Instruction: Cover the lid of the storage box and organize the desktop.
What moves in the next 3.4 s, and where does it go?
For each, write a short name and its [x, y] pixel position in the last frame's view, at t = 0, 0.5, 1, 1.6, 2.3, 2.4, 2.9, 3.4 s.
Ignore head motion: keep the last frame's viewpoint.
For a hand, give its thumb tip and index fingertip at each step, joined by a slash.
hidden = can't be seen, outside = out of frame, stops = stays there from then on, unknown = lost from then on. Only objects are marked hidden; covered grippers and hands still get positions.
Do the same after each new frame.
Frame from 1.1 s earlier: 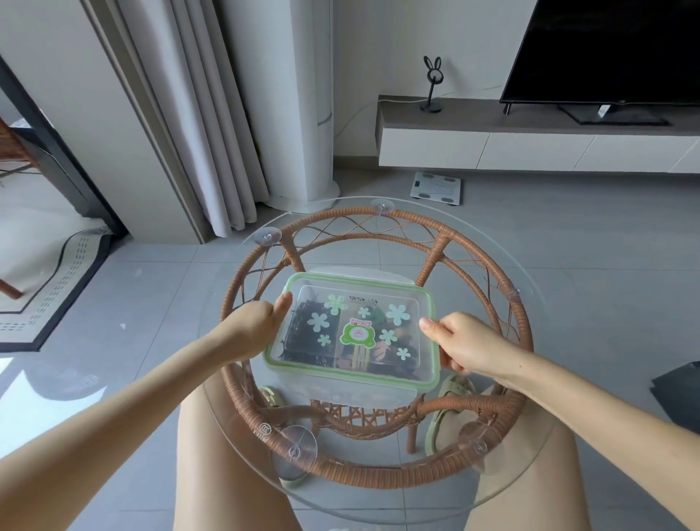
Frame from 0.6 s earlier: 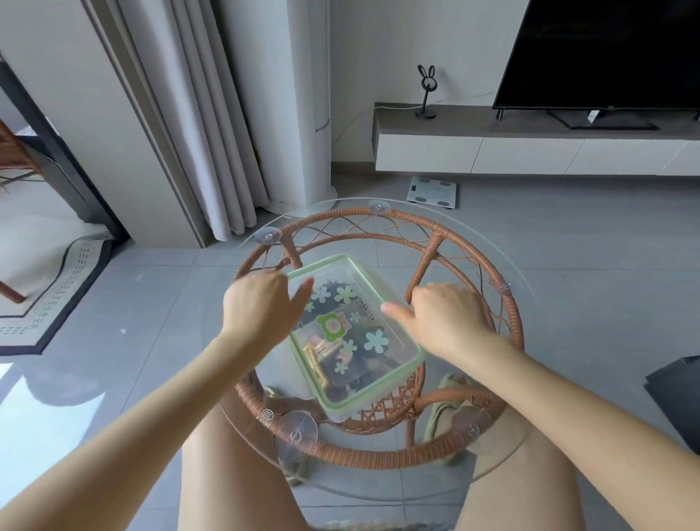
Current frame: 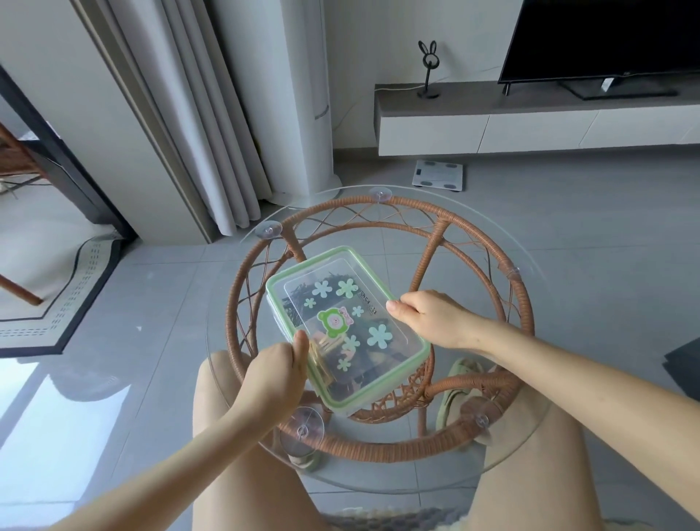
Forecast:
clear storage box with green flower-print lid: [347, 328] [326, 334] [287, 370] [106, 458] [201, 359] [232, 359] [338, 336] [370, 347]
left hand: [303, 322]/[292, 375] [284, 303]/[282, 339] [244, 401]/[256, 391] outside/[10, 516] [155, 370]/[148, 363] [186, 369]/[188, 364] [301, 344]/[309, 342] [342, 346]/[338, 337]
right hand: [385, 298]/[416, 320] [361, 344]/[369, 393] [277, 411]/[266, 447] [377, 306]/[388, 293] [380, 273]/[389, 257] [382, 271]/[393, 250] [411, 266]/[422, 246] [411, 267]/[422, 248]

